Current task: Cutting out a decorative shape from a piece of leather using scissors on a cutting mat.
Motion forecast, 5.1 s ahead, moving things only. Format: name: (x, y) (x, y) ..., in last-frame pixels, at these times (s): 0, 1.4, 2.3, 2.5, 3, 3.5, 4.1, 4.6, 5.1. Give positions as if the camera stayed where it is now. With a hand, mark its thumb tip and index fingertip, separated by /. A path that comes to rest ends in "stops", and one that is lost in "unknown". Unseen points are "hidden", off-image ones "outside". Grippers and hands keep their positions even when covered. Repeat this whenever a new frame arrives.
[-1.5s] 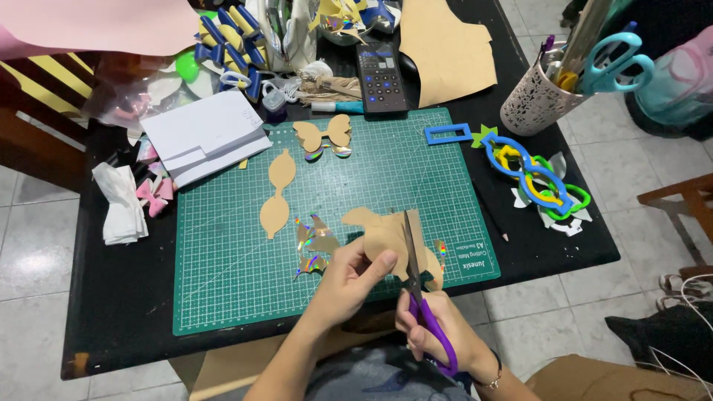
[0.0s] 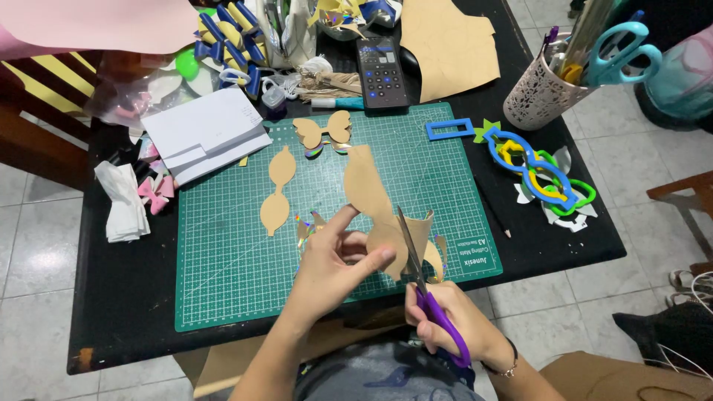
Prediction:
purple-handled scissors: (423, 290) (426, 284) (432, 288) (430, 287) (429, 286) (429, 287) (418, 292) (411, 302) (413, 311)
tan leather sheet with holographic backing: (401, 236) (409, 236) (415, 242) (417, 245) (417, 247) (418, 248) (416, 248) stops
left hand: (391, 253)/(381, 211) (401, 250)/(398, 206) (397, 257)/(399, 213) (401, 261)/(395, 238) (399, 266)/(404, 225) (399, 269)/(407, 222) (388, 257)/(383, 218) (386, 255)/(386, 260) (389, 261)/(389, 265)
right hand: (417, 324)/(426, 325) (432, 330)/(435, 318) (428, 332)/(447, 318) (437, 333)/(441, 316) (431, 332)/(444, 314) (429, 334)/(445, 316) (415, 330)/(429, 323) (394, 328)/(403, 330) (397, 328)/(410, 342)

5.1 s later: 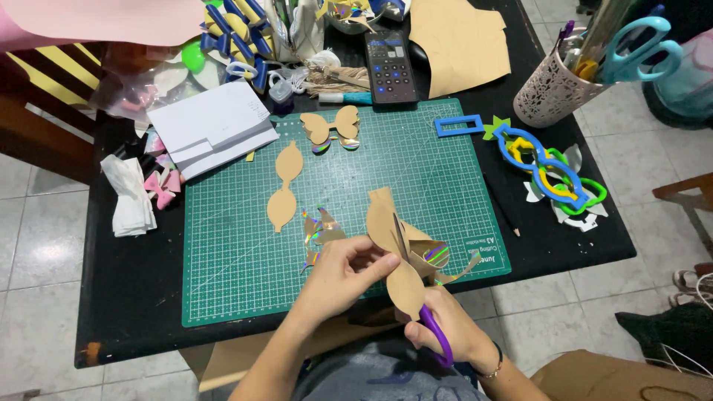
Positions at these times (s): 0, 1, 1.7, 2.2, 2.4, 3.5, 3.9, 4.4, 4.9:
purple-handled scissors: (422, 309) (410, 299) (407, 291) (410, 294) (411, 297) (412, 267) (416, 275) (418, 284) (423, 284)
tan two-lobed leather cutout: (396, 257) (403, 256) (408, 259) (407, 257) (406, 259) (402, 270) stops
left hand: (399, 258)/(397, 262) (394, 237)/(404, 227) (396, 244)/(397, 240) (392, 243)/(396, 237) (394, 241)/(395, 242) (394, 242)/(390, 253) (398, 245)/(385, 262) (399, 243)/(383, 261) (405, 249)/(398, 262)
right hand: (407, 325)/(418, 339) (406, 324)/(399, 311) (409, 326)/(399, 318) (404, 318)/(404, 320) (398, 320)/(399, 315) (411, 326)/(416, 330) (416, 323)/(418, 322) (414, 325)/(414, 324) (424, 325)/(422, 316)

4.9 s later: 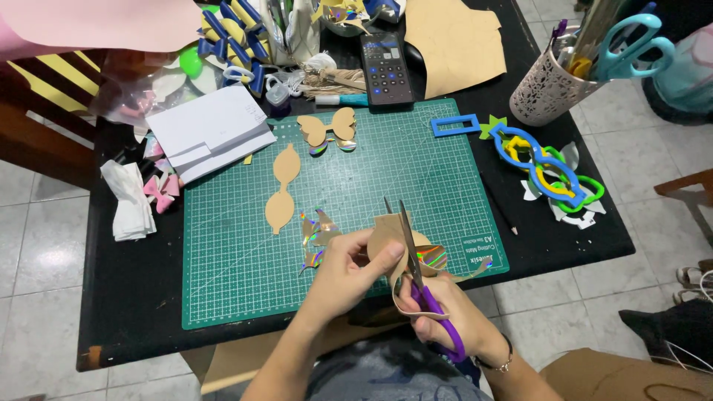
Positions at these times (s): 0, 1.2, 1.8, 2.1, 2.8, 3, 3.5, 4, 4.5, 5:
purple-handled scissors: (419, 283) (421, 282) (422, 280) (421, 279) (426, 283) (427, 283) (417, 290) (416, 294) (410, 271) (424, 265)
tan two-lobed leather cutout: (393, 273) (385, 268) (389, 270) (388, 270) (381, 275) (381, 276) (401, 280) (400, 278) (389, 259) (371, 242)
left hand: (401, 249)/(394, 262) (400, 249)/(388, 270) (401, 246)/(399, 263) (399, 248)/(399, 263) (397, 252)/(390, 268) (397, 255)/(386, 272) (401, 245)/(402, 254) (401, 244)/(398, 260) (391, 233)/(391, 240) (389, 231)/(384, 237)
right hand: (419, 324)/(418, 315) (422, 325)/(427, 317) (428, 332)/(427, 315) (429, 330)/(428, 313) (423, 328)/(441, 312) (422, 328)/(442, 312) (406, 319)/(411, 322) (402, 317)/(404, 336) (404, 315)/(411, 304) (417, 306)/(428, 294)

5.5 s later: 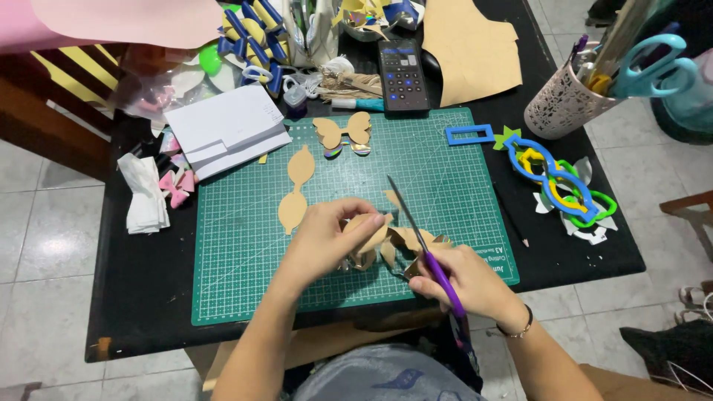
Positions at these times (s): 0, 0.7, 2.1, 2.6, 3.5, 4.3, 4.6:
purple-handled scissors: (427, 252) (496, 238) (495, 211) (504, 203) (447, 271) (448, 271) (453, 267)
tan leather sheet with holographic backing: (413, 243) (413, 243) (423, 198) (390, 212) (408, 228) (412, 226) (408, 220)
tan two-lobed leather cutout: (365, 234) (302, 180) stops
left hand: (376, 223)/(377, 225) (394, 240)/(392, 218) (433, 213)/(429, 205) (421, 216)/(419, 222) (434, 229)/(452, 247) (440, 226)/(456, 224) (437, 223)/(442, 219)
right hand: (409, 282)/(431, 283) (457, 270)/(477, 269) (443, 229)/(471, 234) (458, 220)/(480, 221) (438, 309)/(430, 304) (429, 298)/(432, 304) (434, 289)/(437, 300)

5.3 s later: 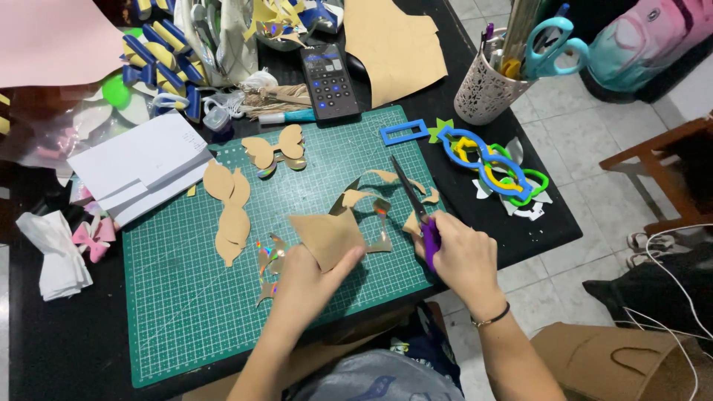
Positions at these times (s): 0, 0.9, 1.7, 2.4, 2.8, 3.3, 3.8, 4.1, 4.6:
purple-handled scissors: (424, 219) outside (408, 229) (390, 311) (389, 308) (394, 311) (395, 311) (395, 309) (395, 305)
tan leather sheet with holographic backing: (331, 237) (337, 249) (341, 238) (342, 237) (347, 238) (349, 239) (350, 240) (350, 240) (357, 255)
small tan leather scrap: (413, 225) (306, 9) hidden hidden hidden hidden hidden hidden hidden
left hand: (362, 254)/(347, 255) (364, 273)/(366, 273) (366, 271)/(358, 266) (364, 273)/(354, 258) (368, 277)/(361, 261) (371, 279)/(358, 264) (373, 280)/(365, 269) (371, 267)/(358, 283) (382, 275)/(386, 276)
right hand: (417, 235)/(431, 232) (309, 2)/outside (372, 263)/(399, 257) (391, 351)/(397, 337) (390, 354)/(394, 336) (389, 352)/(398, 340) (388, 348)/(402, 342) (388, 346)/(400, 339) (398, 347)/(390, 338)

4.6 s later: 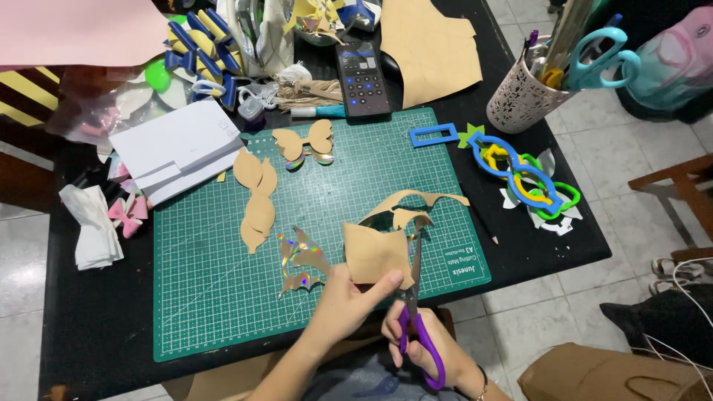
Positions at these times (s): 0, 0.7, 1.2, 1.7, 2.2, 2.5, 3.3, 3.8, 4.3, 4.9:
purple-handled scissors: (411, 306) (410, 307) (414, 308) (413, 308) (417, 311) (419, 314) (418, 311) (420, 316) (418, 312) (422, 318)
left hand: (400, 276)/(404, 277) (396, 278)/(401, 274) (402, 280)/(405, 274) (401, 280)/(404, 274) (401, 279)/(405, 275) (400, 281)/(406, 267) (404, 283)/(407, 289) (398, 285)/(400, 279) (398, 278)/(402, 282) (394, 279)/(393, 288)
right hand: (412, 348)/(402, 339) (414, 346)/(404, 342) (418, 349)/(405, 341) (416, 352)/(404, 343) (419, 350)/(411, 344) (419, 352)/(415, 349) (421, 354)/(413, 345) (424, 355)/(420, 352) (422, 357)/(411, 344) (421, 356)/(425, 352)

